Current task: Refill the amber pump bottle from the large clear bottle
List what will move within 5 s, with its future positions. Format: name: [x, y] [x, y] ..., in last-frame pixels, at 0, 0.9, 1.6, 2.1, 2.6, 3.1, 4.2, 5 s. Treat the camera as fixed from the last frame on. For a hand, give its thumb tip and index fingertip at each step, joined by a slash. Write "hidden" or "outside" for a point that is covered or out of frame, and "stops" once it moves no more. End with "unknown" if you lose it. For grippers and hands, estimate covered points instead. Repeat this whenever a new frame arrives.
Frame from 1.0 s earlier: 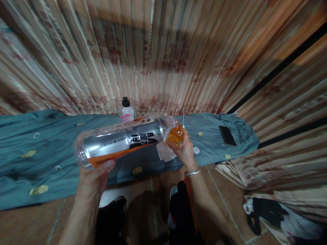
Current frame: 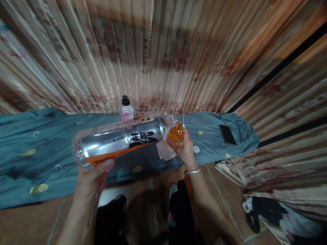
large clear bottle with silver and orange label: [124, 140] [126, 140] [128, 138] [129, 138] [135, 139] [135, 142] [138, 138] [137, 138]
left hand: [115, 161]/[90, 135] [114, 160]/[92, 134] [112, 152]/[106, 143] [114, 151]/[106, 138] [120, 155]/[108, 134] [122, 153]/[113, 142] [128, 151]/[123, 145] [124, 149]/[118, 144]

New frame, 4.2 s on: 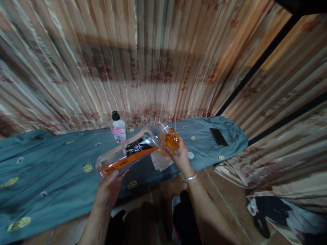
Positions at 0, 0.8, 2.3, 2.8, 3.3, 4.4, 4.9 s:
large clear bottle with silver and orange label: [130, 151] [129, 151] [114, 160] [113, 160] [116, 157] [113, 160] [112, 161]
left hand: [120, 166]/[115, 160] [115, 165]/[110, 160] [101, 171]/[92, 166] [100, 172]/[89, 163] [103, 170]/[92, 162] [101, 174]/[86, 164] [99, 173]/[85, 163]

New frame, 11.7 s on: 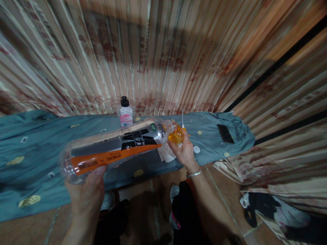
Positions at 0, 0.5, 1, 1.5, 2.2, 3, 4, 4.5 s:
left hand: [112, 161]/[93, 150] [110, 162]/[91, 149] [109, 162]/[89, 149] [110, 161]/[93, 145] [110, 162]/[92, 147] [110, 163]/[90, 147] [110, 164]/[88, 147] [116, 163]/[90, 143]

